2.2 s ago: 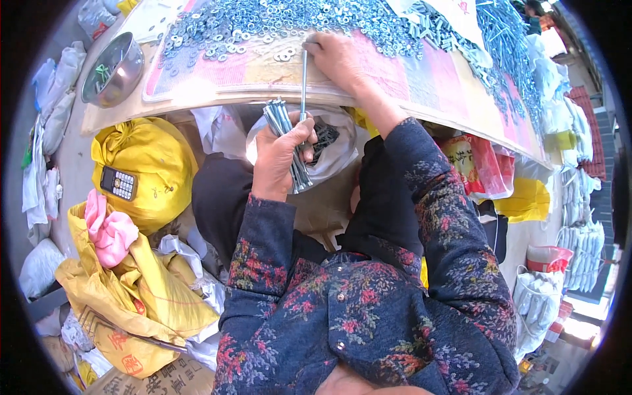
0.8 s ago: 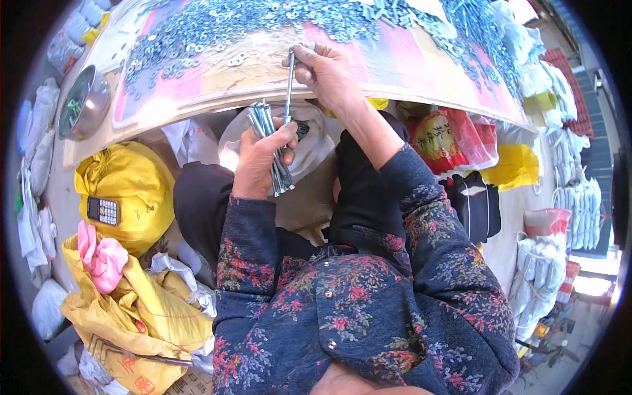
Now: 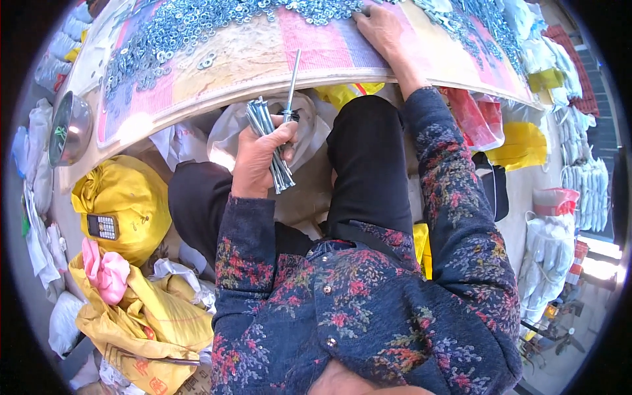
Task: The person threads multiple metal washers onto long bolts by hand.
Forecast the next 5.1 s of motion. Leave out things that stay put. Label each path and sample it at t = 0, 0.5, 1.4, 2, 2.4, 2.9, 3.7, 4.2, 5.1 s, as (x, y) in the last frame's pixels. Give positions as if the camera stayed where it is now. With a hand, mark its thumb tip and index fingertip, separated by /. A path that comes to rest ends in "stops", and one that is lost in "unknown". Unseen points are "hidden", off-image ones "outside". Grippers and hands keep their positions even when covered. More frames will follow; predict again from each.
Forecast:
bundle of long bolts: (270, 144) (263, 155) (210, 162) (203, 159) (218, 167) (216, 179) (257, 234) (270, 184) (281, 137)
long steel bolt: (293, 86) (285, 92) (201, 102) (190, 105) (205, 100) (251, 116) (282, 108) hidden hidden
long steel bolt: hidden hidden hidden hidden hidden hidden hidden (251, 132) (311, 80)
left hand: (291, 125)/(287, 124) (282, 138)/(280, 132) (227, 131)/(226, 130) (212, 133)/(211, 128) (223, 138)/(223, 137) (231, 156)/(230, 152) (246, 203)/(257, 199) (263, 148)/(270, 147) (295, 125)/(296, 118)
right hand: (351, 13)/(360, 14) (295, 57)/(294, 55) (252, 110)/(234, 94) (208, 166)/(203, 150) (223, 134)/(215, 118) (244, 121)/(257, 106) (310, 82)/(310, 83) (304, 125)/(304, 116) outside

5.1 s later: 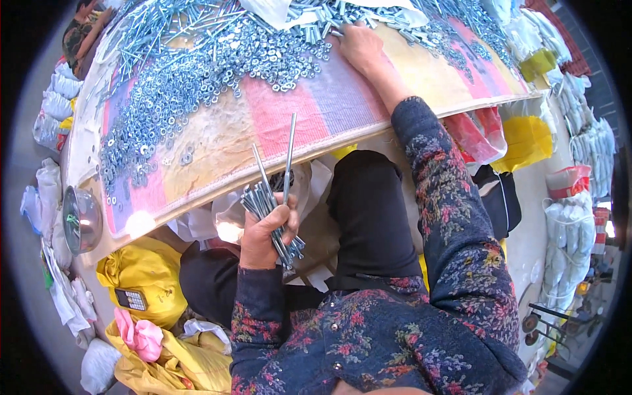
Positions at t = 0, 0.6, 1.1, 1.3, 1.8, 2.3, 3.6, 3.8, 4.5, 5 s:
bundle of long bolts: (272, 223) (266, 230) (256, 247) (256, 247) (243, 247) (223, 265) (187, 261) (193, 264) (229, 251) (236, 248)
long steel bolt: (289, 158) (279, 162) (262, 186) (260, 187) (242, 183) (194, 214) (144, 219) (154, 219) (208, 190) (211, 182)
long steel bolt: (264, 176) (251, 180) (238, 202) (239, 202) (220, 206) (191, 228) (157, 243) (162, 243) (200, 211) (205, 205)
short metal sleeve: hidden (308, 98) (297, 107) (293, 109) (245, 195) (210, 235) hidden hidden hidden hidden
left hand: (283, 209)/(283, 201) (277, 202)/(282, 203) (269, 225)/(270, 221) (266, 225)/(269, 220) (245, 223)/(250, 217) (206, 244)/(218, 224) (171, 236)/(174, 230) (178, 240)/(179, 235) (226, 227)/(226, 219) (229, 222)/(232, 213)
right hand: (332, 34)/(345, 30) (317, 82)/(313, 93) (291, 95)/(300, 89) (283, 99)/(288, 100) (238, 188)/(235, 177) (193, 150)/(195, 135) (164, 220)/(165, 211) (144, 188)/(142, 177) (224, 116)/(216, 102) (202, 130)/(202, 122)

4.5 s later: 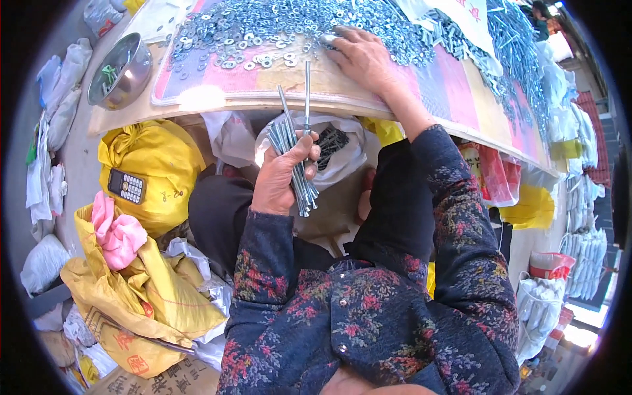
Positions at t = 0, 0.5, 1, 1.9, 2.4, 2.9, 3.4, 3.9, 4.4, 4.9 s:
bundle of long bolts: (293, 165) (294, 168) (294, 156) (297, 159) (327, 167) (331, 161) (315, 167) (269, 159) (264, 165) (253, 168)
long steel bolt: (307, 98) (306, 96) (312, 91) (339, 104) (353, 112) (362, 109) (346, 107) (277, 95) (278, 108) (248, 97)
long steel bolt: (286, 113) (291, 111) (295, 110) (319, 117) (333, 122) (340, 114) (321, 117) (253, 111) (251, 118) (230, 123)
left hand: (307, 138)/(305, 133) (303, 139)/(306, 134) (307, 126)/(309, 124) (318, 136)/(324, 133) (346, 149)/(343, 145) (355, 147)/(351, 144) (338, 145)/(333, 142) (287, 131)/(283, 128) (290, 139)/(284, 135) (276, 138)/(278, 134)
right hand: (334, 54)/(332, 40) (307, 54)/(309, 49) (319, 62)/(324, 62) (320, 127)/(322, 118) (432, 69)/(434, 65) (410, 69)/(411, 72) (345, 110)/(342, 113) (339, 106)/(296, 111) (349, 110)/(305, 107) (309, 147)/(287, 134)

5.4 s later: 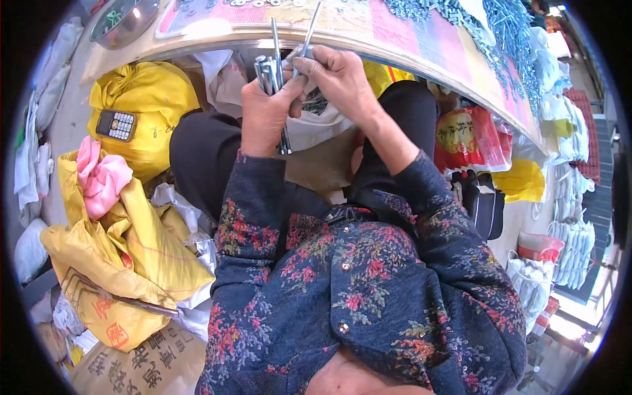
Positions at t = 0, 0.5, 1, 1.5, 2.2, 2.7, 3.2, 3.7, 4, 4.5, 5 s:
bundle of long bolts: (274, 103) (304, 104) (312, 108) (324, 95) (320, 98) (295, 104) (280, 93) (315, 101) (301, 92) (323, 94) (328, 96)
long steel bolt: (276, 49) (318, 61) (345, 56) (353, 52) (355, 55) (319, 45) (292, 33) (337, 47) (318, 35) (355, 44) (359, 47)
short metal sleeve: hidden hidden hidden hidden (363, 39) (307, 86) hidden hidden hidden hidden hidden
left hand: (303, 79)/(301, 79) (325, 92)/(325, 86) (328, 88)/(330, 90) (343, 80)/(344, 82) (342, 77)/(342, 84) (297, 67)/(313, 68) (297, 60)/(302, 59) (329, 70)/(332, 71) (319, 63)/(319, 65) (348, 75)/(345, 78) (353, 80)/(349, 79)
right hand: (301, 65)/(298, 62) (325, 51)/(319, 54) (427, 19)/(417, 24) (435, 4)/(430, 4) (376, 24)/(368, 23) (310, 64)/(305, 67) outside (338, 44)/(330, 36) (338, 11)/(341, 5) (372, 15)/(364, 19) (425, 19)/(431, 19)

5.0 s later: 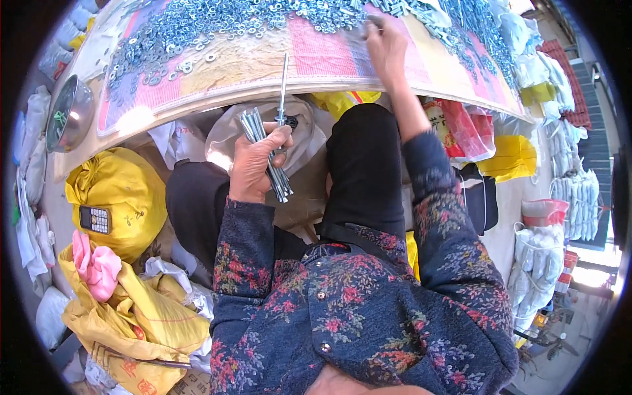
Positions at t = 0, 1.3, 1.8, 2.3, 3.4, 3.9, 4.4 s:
bundle of long bolts: (265, 155) (231, 160) (199, 167) (222, 175) (251, 182) (257, 176) (268, 160)
long steel bolt: (283, 89) (236, 94) (189, 113) (211, 97) (272, 119) (279, 117) (294, 93)
left hand: (285, 130)/(282, 129) (242, 130)/(237, 128) (210, 132)/(207, 128) (222, 144)/(223, 137) (259, 145)/(269, 148) (264, 151)/(264, 151) (277, 128)/(281, 132)
right hand: (358, 25)/(366, 22) (249, 75)/(223, 93) (221, 130)/(227, 105) (225, 119)/(213, 114) (282, 76)/(290, 87) (392, 8)/(399, 14) (382, 9)/(388, 12)

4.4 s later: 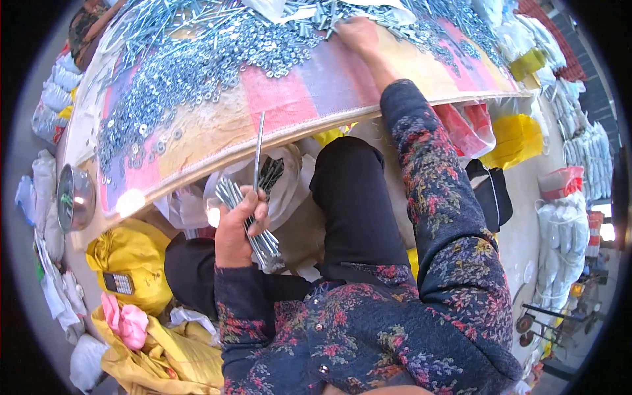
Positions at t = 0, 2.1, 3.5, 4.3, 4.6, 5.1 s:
bundle of long bolts: (249, 223) (210, 234) (235, 212) (247, 212) (251, 211) (233, 221)
long steel bolt: (259, 153) (186, 180) (231, 150) (245, 148) (257, 146) (230, 158)
left hand: (250, 193)/(256, 194) (196, 204)/(206, 189) (245, 184)/(247, 177) (255, 182)/(256, 180) (263, 185)/(261, 182) (242, 195)/(240, 191)
right hand: (338, 25)/(346, 25) (176, 128)/(185, 112) (230, 97)/(231, 108) (309, 51)/(318, 43) (283, 77)/(291, 79) (226, 162)/(232, 151)

